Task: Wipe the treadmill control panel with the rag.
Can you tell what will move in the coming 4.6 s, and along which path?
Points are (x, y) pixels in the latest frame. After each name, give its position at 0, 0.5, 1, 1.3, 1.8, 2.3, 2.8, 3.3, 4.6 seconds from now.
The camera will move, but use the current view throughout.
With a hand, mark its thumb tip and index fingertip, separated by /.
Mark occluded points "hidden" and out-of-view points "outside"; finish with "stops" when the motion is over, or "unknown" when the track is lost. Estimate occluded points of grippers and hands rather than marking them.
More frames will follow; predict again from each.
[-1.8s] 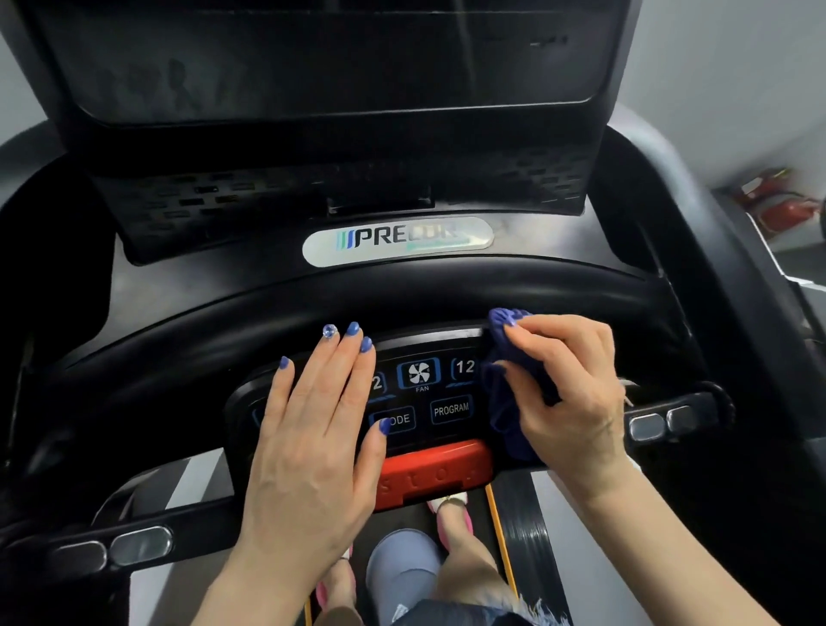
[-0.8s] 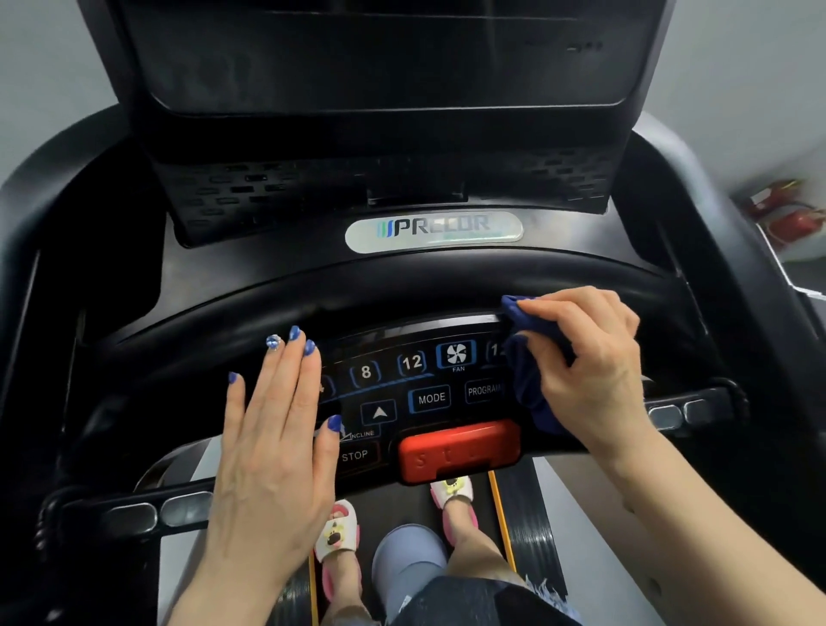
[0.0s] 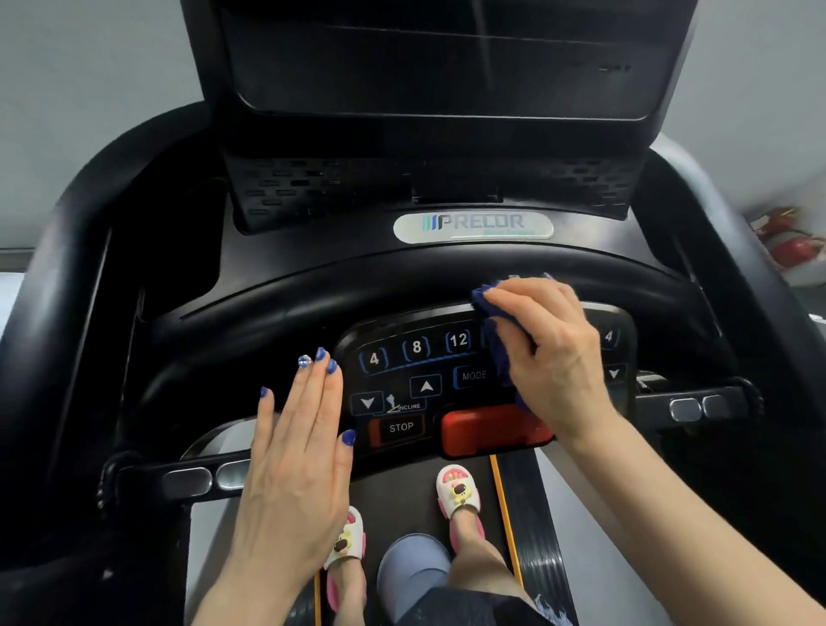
blue rag: (497, 338) (408, 326) (378, 362) (360, 375) (367, 351) (352, 404) (267, 449) (270, 442) (153, 507)
left hand: (342, 430)/(329, 363) (330, 454)/(323, 392) (297, 480)/(296, 419) (302, 484)/(309, 428) (273, 498)/(271, 434) (239, 507)/(237, 442) (191, 529)/(192, 460) (128, 528)/(132, 450) outside
right hand: (507, 308)/(496, 291) (420, 309)/(405, 294) (379, 320)/(362, 310) (347, 333)/(338, 331) (334, 401)/(331, 387) (343, 450)/(305, 440) (286, 491)/(283, 438) (283, 477)/(274, 432) (169, 491)/(137, 446)

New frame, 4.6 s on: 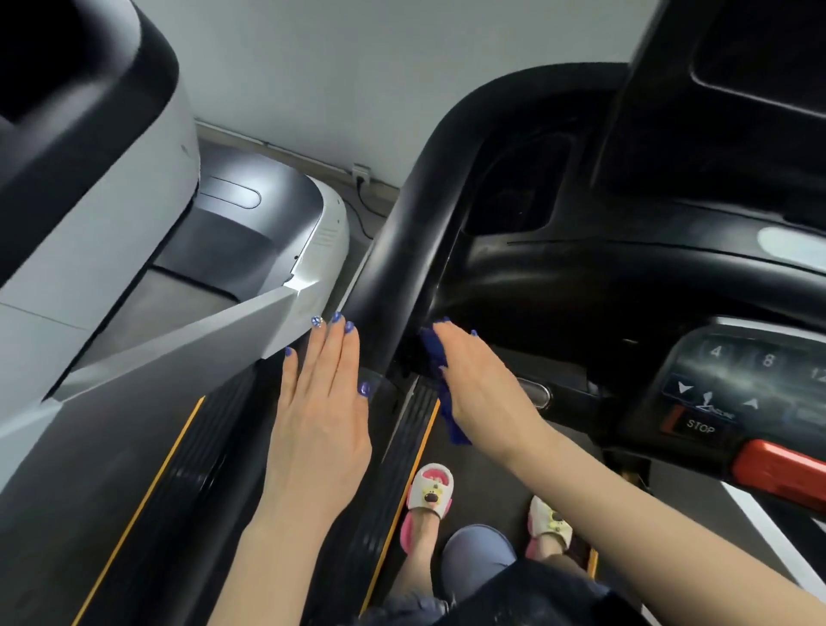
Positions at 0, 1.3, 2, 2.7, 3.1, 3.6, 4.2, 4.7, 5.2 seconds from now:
blue rag: (441, 381) (390, 260) (468, 165) (514, 137) (607, 206) (783, 338) outside outside outside
left hand: (353, 384)/(343, 323) (359, 332)/(343, 294) (434, 217)/(421, 183) (460, 196)/(454, 157) (463, 207)/(466, 160) (698, 240)/(738, 177) outside outside outside
right hand: (456, 375)/(448, 329) (380, 261)/(363, 261) (448, 124)/(436, 125) (529, 88)/(527, 72) (566, 63)/(533, 28) outside outside outside outside

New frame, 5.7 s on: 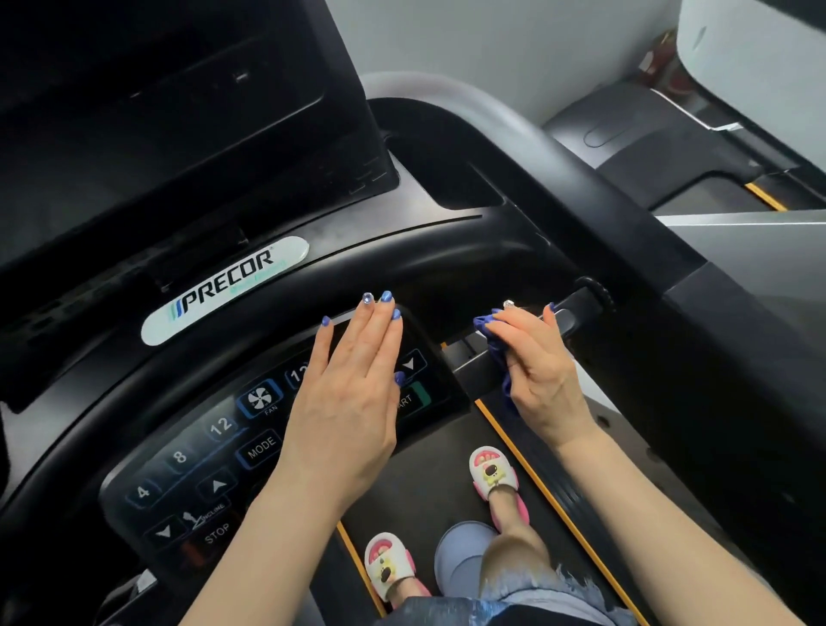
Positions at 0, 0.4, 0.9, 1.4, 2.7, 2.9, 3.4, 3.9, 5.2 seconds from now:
blue rag: (496, 346) (550, 327) (618, 262) (630, 203) (440, 82) (391, 85) (389, 103) (478, 187) outside
left hand: (389, 370)/(389, 311) (427, 357)/(421, 306) (439, 308)/(427, 260) (427, 234)/(421, 196) (406, 246)/(403, 203) (405, 248)/(402, 203) (405, 243)/(399, 203) (357, 215)/(350, 190) outside/(396, 625)
right hand: (510, 345)/(490, 324) (565, 316)/(545, 292) (651, 239)/(652, 209) (590, 237)/(621, 211) (424, 81)/(446, 73) (390, 83)/(395, 66) (416, 113)/(381, 72) (470, 192)/(458, 120) (439, 604)/(433, 573)

